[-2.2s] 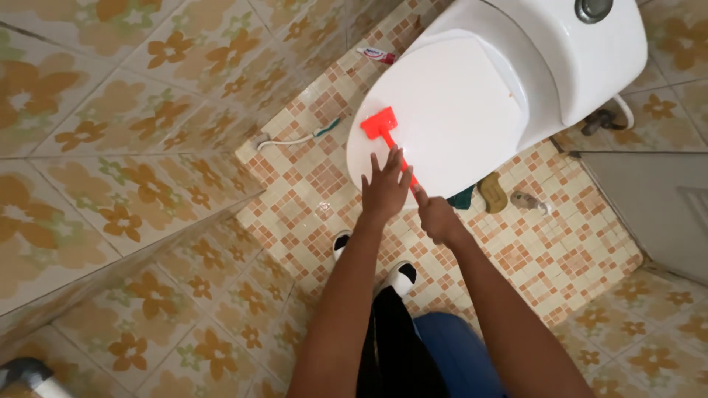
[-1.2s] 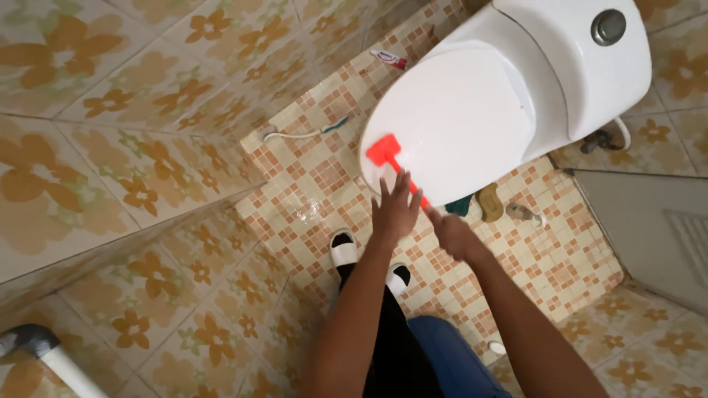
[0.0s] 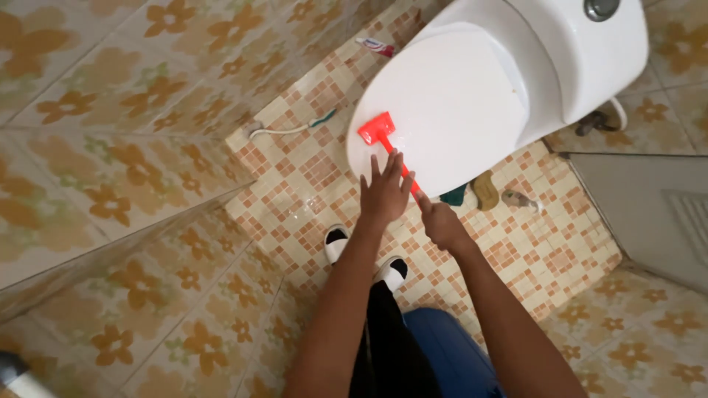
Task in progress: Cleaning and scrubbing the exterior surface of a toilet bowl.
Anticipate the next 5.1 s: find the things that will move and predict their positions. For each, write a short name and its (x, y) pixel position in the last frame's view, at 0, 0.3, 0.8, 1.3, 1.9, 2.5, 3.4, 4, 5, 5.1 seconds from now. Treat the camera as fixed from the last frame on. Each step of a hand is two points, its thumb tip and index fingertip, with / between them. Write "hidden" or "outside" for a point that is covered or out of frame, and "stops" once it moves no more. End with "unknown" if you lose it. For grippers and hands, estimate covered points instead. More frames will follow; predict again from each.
red long-handled scrub brush: (392, 151) (420, 182) (476, 154) (521, 176) (518, 140) (504, 108) (501, 132) (545, 131) (544, 185) (557, 206)
left hand: (415, 175)/(400, 151) (441, 213)/(428, 188) (500, 179)/(481, 156) (546, 199)/(527, 176) (541, 162)/(520, 140) (531, 125)/(505, 106) (526, 148)/(499, 130) (567, 154)/(544, 129) (561, 212)/(541, 182) (572, 235)/(553, 202)
right hand: (419, 191)/(429, 230) (447, 230)/(452, 265) (507, 195)/(510, 230) (554, 218)/(556, 248) (550, 179)/(548, 209) (540, 142)/(545, 174) (539, 171)/(542, 194) (574, 177)/(568, 206) (566, 244)/(557, 260) (581, 269)/(570, 284)

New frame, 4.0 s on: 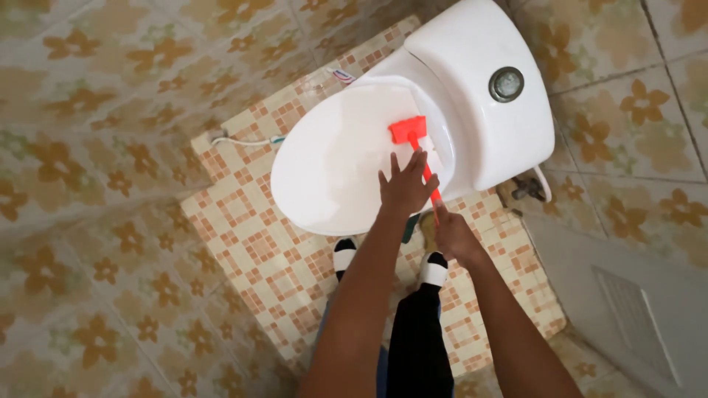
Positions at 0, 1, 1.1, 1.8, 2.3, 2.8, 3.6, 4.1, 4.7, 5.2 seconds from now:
red long-handled scrub brush: (418, 153) (406, 206) (411, 229) outside outside outside (332, 247) (311, 228) (335, 221) (350, 216)
left hand: (436, 179)/(422, 152) (417, 236)/(409, 204) (420, 261)/(414, 225) outside outside outside (313, 262)/(338, 250) (287, 251)/(309, 236) (310, 242)/(330, 230) (339, 237)/(351, 225)
right hand: (440, 203)/(435, 233) (417, 270)/(409, 286) (423, 298)/(413, 312) outside outside outside (297, 292)/(317, 289) (283, 260)/(303, 254) (306, 248)/(302, 261) (321, 241)/(318, 255)

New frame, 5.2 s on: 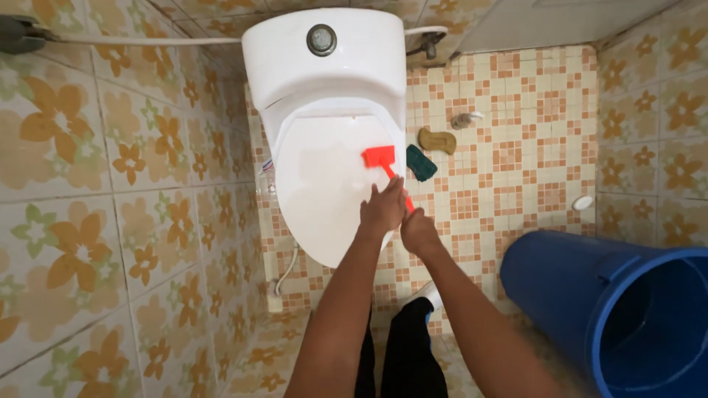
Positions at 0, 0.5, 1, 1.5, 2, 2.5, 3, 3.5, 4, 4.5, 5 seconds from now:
red long-handled scrub brush: (392, 175) (403, 214) (401, 202) (398, 167) (388, 155) (373, 138) (366, 137) (374, 156) (361, 126) (395, 172) (417, 178)
left hand: (405, 193)/(400, 177) (419, 233)/(412, 217) (416, 221)/(411, 205) (413, 181)/(407, 168) (404, 171)/(396, 157) (390, 150)/(381, 138) (384, 154)/(375, 140) (392, 174)/(382, 159) (377, 141)/(367, 128) (414, 187)/(403, 172) (442, 193)/(423, 177)
right hand: (403, 211)/(414, 219) (417, 250)/(426, 260) (416, 234)/(424, 248) (414, 198)/(424, 215) (410, 199)/(418, 195) (396, 168)/(410, 175) (393, 177)/(406, 177) (398, 190)/(415, 198) (389, 166)/(402, 164) (423, 207)/(439, 213) (449, 210)/(464, 212)

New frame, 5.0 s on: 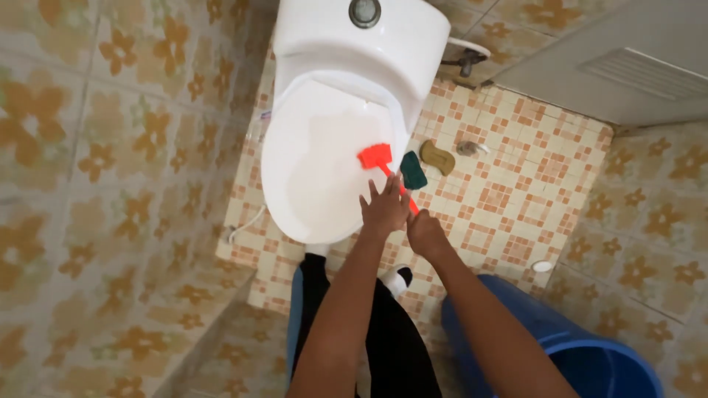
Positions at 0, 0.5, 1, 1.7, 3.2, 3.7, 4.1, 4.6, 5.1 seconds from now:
red long-handled scrub brush: (391, 176) (383, 118) (331, 71) (407, 116) (391, 152) (360, 154) (343, 192) (325, 205) (292, 195)
left hand: (407, 195)/(396, 176) (410, 133)/(387, 120) (355, 76)/(331, 71) (439, 123)/(410, 116) (419, 169)/(393, 151) (385, 168)/(362, 153) (369, 208)/(345, 192) (350, 217)/(325, 204) (316, 202)/(292, 191)
right hand: (407, 214)/(420, 223) (408, 153)/(417, 156) (362, 92)/(380, 97) (446, 139)/(457, 127) (422, 187)/(436, 191) (390, 186)/(406, 188) (376, 223)/(391, 221) (360, 233)/(377, 228) (328, 220)/(346, 215)

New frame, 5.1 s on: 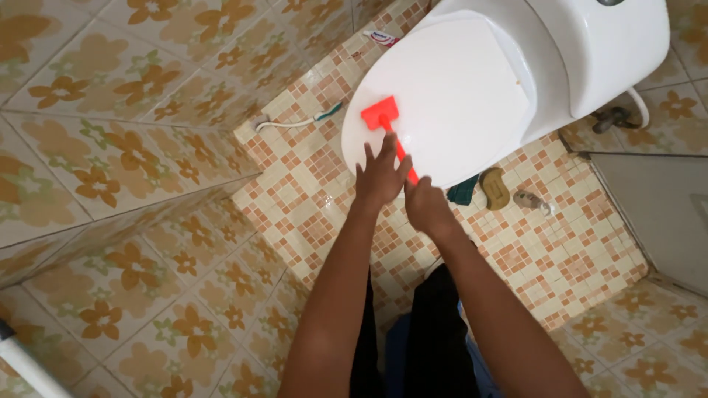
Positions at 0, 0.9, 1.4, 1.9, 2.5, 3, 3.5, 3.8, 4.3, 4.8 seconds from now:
red long-handled scrub brush: (392, 135) (377, 183) (373, 180) (422, 158) (465, 157) (482, 162) (492, 155) (507, 105) (518, 147) (517, 164)
left hand: (411, 158)/(392, 132) (401, 213)/(378, 186) (395, 202)/(371, 176) (440, 192)/(421, 160) (484, 190)/(466, 156) (502, 197)/(485, 162) (515, 188)/(493, 155) (529, 136)/(505, 103) (541, 183)/(521, 147) (537, 200)/(518, 163)
right hand: (407, 183)/(421, 191) (398, 236)/(412, 243) (394, 227)/(408, 231) (432, 213)/(443, 219) (469, 211)/(479, 217) (487, 218)/(495, 226) (503, 208)/(511, 216) (515, 156)/(520, 166) (526, 200)/(532, 210) (517, 219)/(522, 228)

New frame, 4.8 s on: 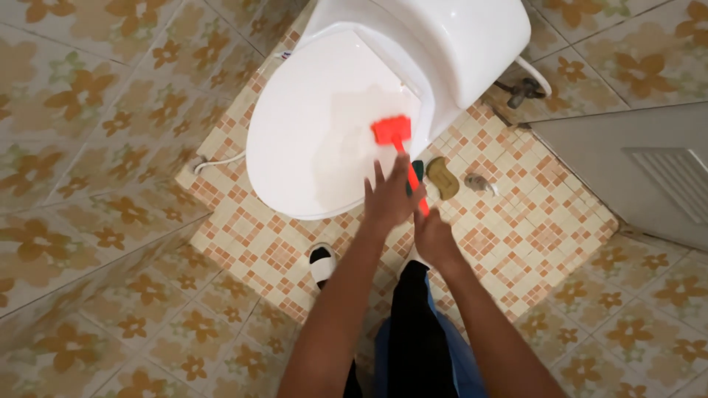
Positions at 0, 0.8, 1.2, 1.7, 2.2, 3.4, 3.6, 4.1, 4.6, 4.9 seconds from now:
red long-handled scrub brush: (403, 156) (382, 188) (354, 155) (311, 168) (283, 191) (274, 143) (273, 122) (299, 124) (309, 93) (315, 104)
left hand: (425, 190)/(403, 155) (406, 221)/(382, 186) (377, 183)/(352, 150) (336, 193)/(309, 165) (307, 212)/(281, 187) (294, 165)/(274, 138) (296, 145)/(271, 119) (320, 146)/(296, 118) (328, 121)/(307, 88) (325, 134)/(316, 100)
right hand: (416, 212)/(427, 219) (402, 241)/(413, 246) (373, 206)/(388, 212) (339, 217)/(357, 220) (309, 237)/(332, 237) (293, 195)/(315, 199) (297, 171)/(320, 179) (320, 172)/(340, 181) (321, 145)/(339, 158) (314, 157)/(328, 175)

